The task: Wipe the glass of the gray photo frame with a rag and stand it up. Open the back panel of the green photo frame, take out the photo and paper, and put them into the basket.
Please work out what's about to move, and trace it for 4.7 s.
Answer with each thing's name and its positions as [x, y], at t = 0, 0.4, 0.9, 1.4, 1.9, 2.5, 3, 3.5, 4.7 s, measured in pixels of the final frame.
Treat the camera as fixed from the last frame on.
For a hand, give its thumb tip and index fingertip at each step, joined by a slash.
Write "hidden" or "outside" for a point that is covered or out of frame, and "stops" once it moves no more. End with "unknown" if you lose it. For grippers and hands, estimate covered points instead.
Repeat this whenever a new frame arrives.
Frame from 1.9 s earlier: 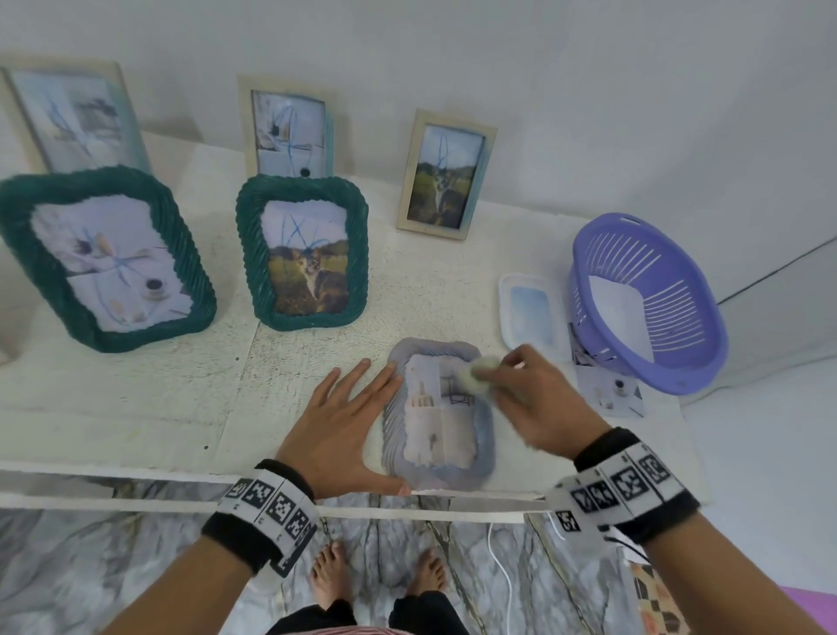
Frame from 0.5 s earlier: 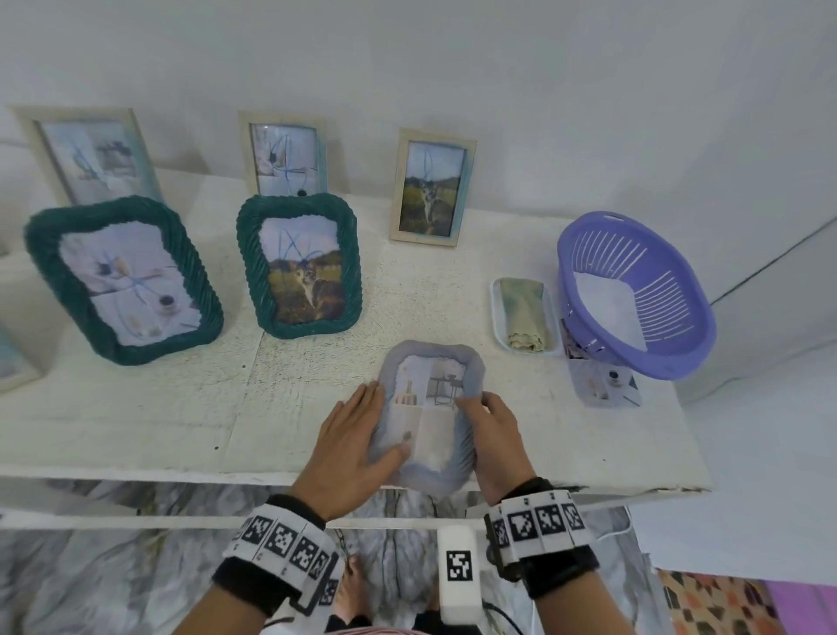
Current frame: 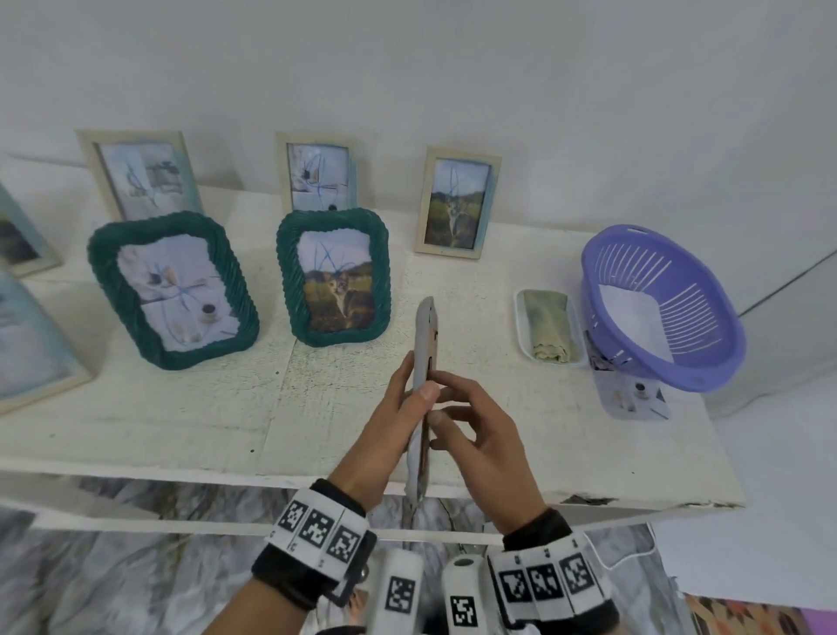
gray photo frame: [422, 399] [436, 388] [504, 330] [493, 272] [489, 275] stops
green photo frame: [333, 276] [333, 276] [333, 276] [333, 276] [333, 276] [336, 276] [364, 328] [407, 397] [433, 426]
cat photo: [336, 280] [336, 280] [336, 280] [336, 280] [336, 280] [338, 281] [364, 328] [402, 377] hidden
left hand: [439, 382]/[426, 353] [474, 378]/[420, 327] [482, 307]/[439, 283] [465, 247]/[473, 238] [464, 264]/[436, 246] [316, 277]/[277, 240] [327, 303]/[303, 260] [446, 401]/[365, 325] [425, 417]/[383, 375]
right hand: [435, 408]/[431, 375] [487, 387]/[477, 370] [573, 276]/[504, 314] [534, 214]/[494, 247] [544, 219]/[509, 249] [392, 269]/[403, 243] [410, 297]/[409, 313] [456, 368]/[432, 372] [484, 408]/[486, 392]

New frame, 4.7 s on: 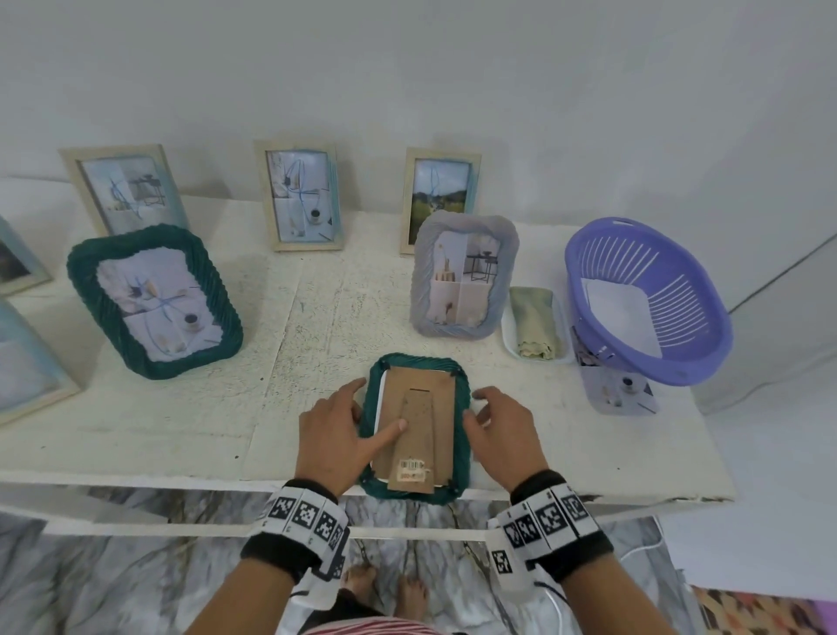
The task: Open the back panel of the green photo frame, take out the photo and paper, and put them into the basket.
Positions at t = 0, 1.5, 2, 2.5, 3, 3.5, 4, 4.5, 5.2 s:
brown cardboard back panel: [417, 428] [415, 431] [414, 432] [414, 431] [414, 432] [413, 432] [412, 431] [408, 425] [508, 439]
left hand: [404, 419]/[366, 378] [409, 398]/[385, 353] [399, 418]/[376, 374] [406, 433]/[369, 370] [406, 434]/[367, 368] [386, 481]/[364, 387] [375, 474]/[375, 405] stops
right hand: [466, 407]/[469, 392] [420, 434]/[431, 396] [418, 434]/[431, 395] [474, 469]/[444, 478] [466, 467]/[438, 451] [446, 468]/[431, 459] [393, 466]/[433, 456] [398, 453]/[436, 429] [509, 462]/[540, 440]

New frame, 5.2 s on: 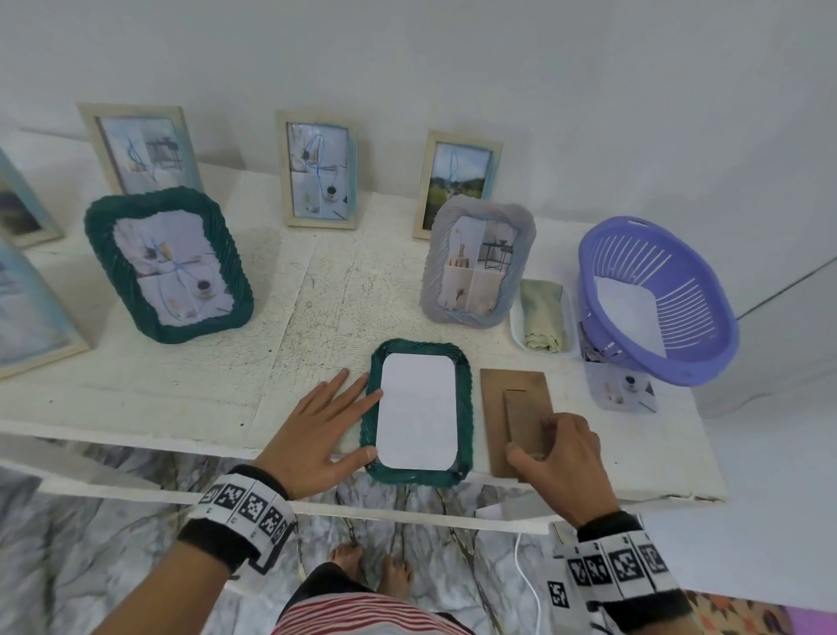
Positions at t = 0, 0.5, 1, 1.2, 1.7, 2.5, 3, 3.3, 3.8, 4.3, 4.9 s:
cat photo: [417, 411] [417, 410] [418, 408] [418, 399] [485, 367] [488, 374] [574, 368] [607, 365] [613, 378] [619, 386] [619, 386]
purple plastic basket: [658, 300] [658, 300] [658, 300] [658, 300] [658, 300] [658, 300] [676, 301] [705, 291] [691, 301] [668, 305] [657, 306]
left hand: [375, 448]/[379, 388] [375, 449]/[379, 388] [379, 455]/[373, 378] [380, 456]/[374, 376] [380, 447]/[379, 375] [456, 393]/[457, 357] [543, 373]/[543, 337] [587, 362]/[565, 337] [595, 360]/[581, 352] [607, 313]/[588, 303] [610, 320]/[585, 296]
right hand: [510, 449]/[541, 430] [421, 462]/[429, 436] [418, 464]/[428, 450] [426, 453]/[428, 449] [502, 413]/[502, 392] [516, 427]/[519, 417] [657, 386]/[669, 359] [696, 360]/[695, 343] [680, 382]/[676, 365] [683, 284]/[675, 270] [614, 312]/[616, 285]

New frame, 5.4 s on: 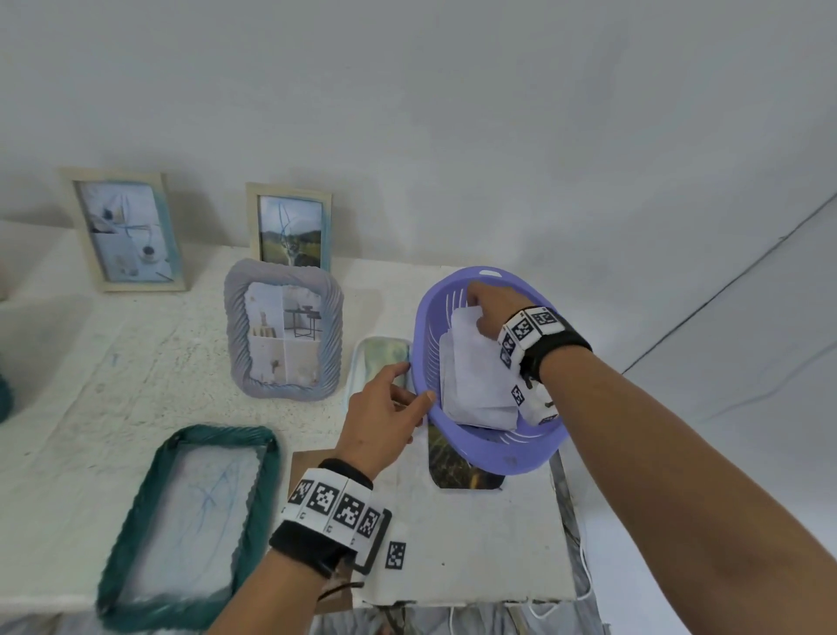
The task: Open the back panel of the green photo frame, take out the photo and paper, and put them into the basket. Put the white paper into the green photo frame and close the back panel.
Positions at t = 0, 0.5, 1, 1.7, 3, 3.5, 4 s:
brown cardboard back panel: [311, 471] [311, 471] [311, 471] [311, 471] [243, 541] [206, 535] [57, 562]
white paper with printed front: [480, 363] [449, 352] [207, 451] [185, 520] [196, 523] [196, 523] hidden
left hand: [432, 387]/[413, 359] [386, 358]/[388, 334] [177, 445]/[176, 431] [148, 513]/[148, 502] [133, 511]/[143, 486] [135, 513]/[141, 487] [137, 513]/[141, 494]
right hand: [482, 315]/[475, 306] [499, 299]/[484, 279] [271, 462]/[273, 425] [231, 520]/[246, 481] [289, 513]/[335, 488] [264, 506]/[318, 474] [156, 521]/[238, 467]

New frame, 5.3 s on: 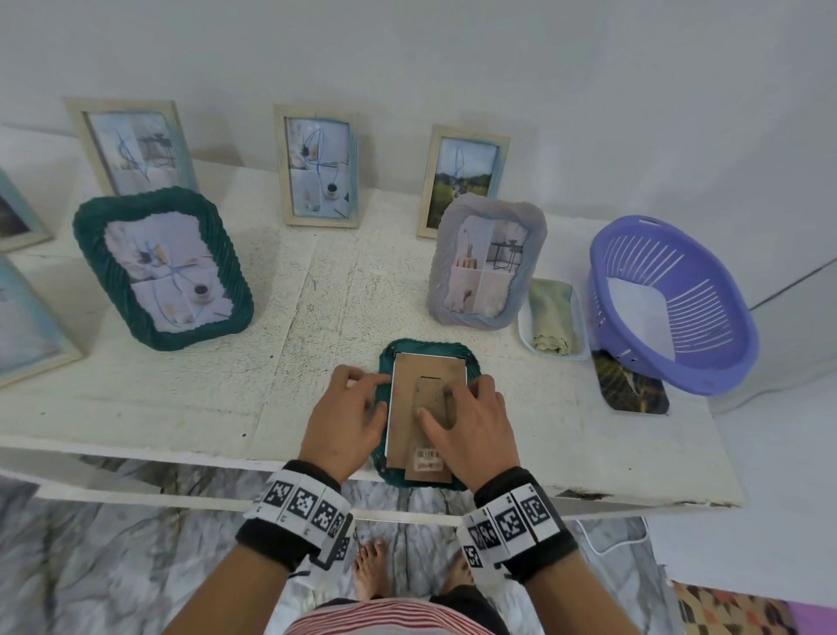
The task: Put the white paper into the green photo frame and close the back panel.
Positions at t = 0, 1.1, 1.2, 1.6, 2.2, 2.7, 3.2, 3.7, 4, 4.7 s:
left hand: [386, 402]/[392, 379] [431, 444]/[426, 403] [432, 446]/[427, 404] [432, 445]/[426, 402] [431, 446]/[427, 403] [384, 433]/[387, 422] [385, 471]/[385, 468] [383, 475]/[387, 475] [388, 457]/[385, 453] [427, 422]/[423, 390]
right hand: [420, 408]/[444, 394] [476, 481]/[470, 476] [476, 480]/[478, 473] [473, 480]/[482, 475] [473, 475]/[473, 464] [437, 487]/[444, 464] [432, 489]/[445, 459] [431, 491]/[444, 461] [433, 487]/[443, 459] [466, 387]/[468, 355]

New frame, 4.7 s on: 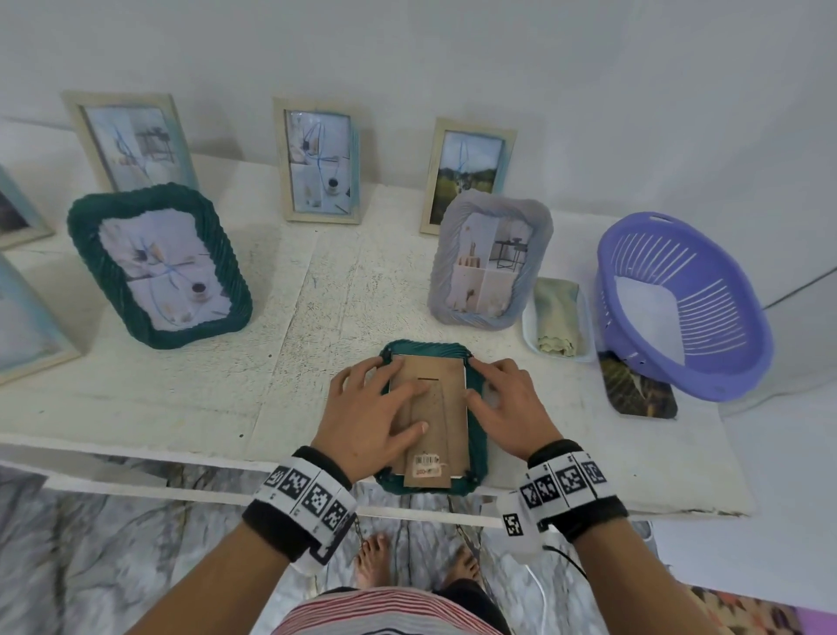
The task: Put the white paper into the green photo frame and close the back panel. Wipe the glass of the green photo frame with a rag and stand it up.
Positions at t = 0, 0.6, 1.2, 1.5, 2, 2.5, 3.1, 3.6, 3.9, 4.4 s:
pale green rag: [557, 317] [557, 317] [557, 317] [557, 317] [557, 317] [557, 317] [557, 317] [545, 293] [547, 292] [524, 342]
green photo frame: [430, 418] [430, 418] [430, 418] [430, 418] [421, 418] [456, 395] [427, 414] stops
white paper with printed front: hidden hidden hidden hidden hidden [454, 395] [429, 411] stops
left hand: [426, 425]/[423, 392] [411, 409]/[415, 374] [403, 386]/[396, 360] [401, 383]/[395, 357] [383, 371]/[380, 360] [401, 351]/[422, 341] [385, 419]/[392, 388] [403, 493]/[389, 372] stops
right hand: [467, 389]/[470, 355] [441, 413]/[446, 371] [434, 417]/[443, 374] [433, 418]/[443, 376] [432, 418]/[432, 406] [465, 377]/[462, 374] [472, 415]/[481, 401] [545, 309]/[561, 299] [555, 320]/[557, 301] [533, 363]/[532, 339]

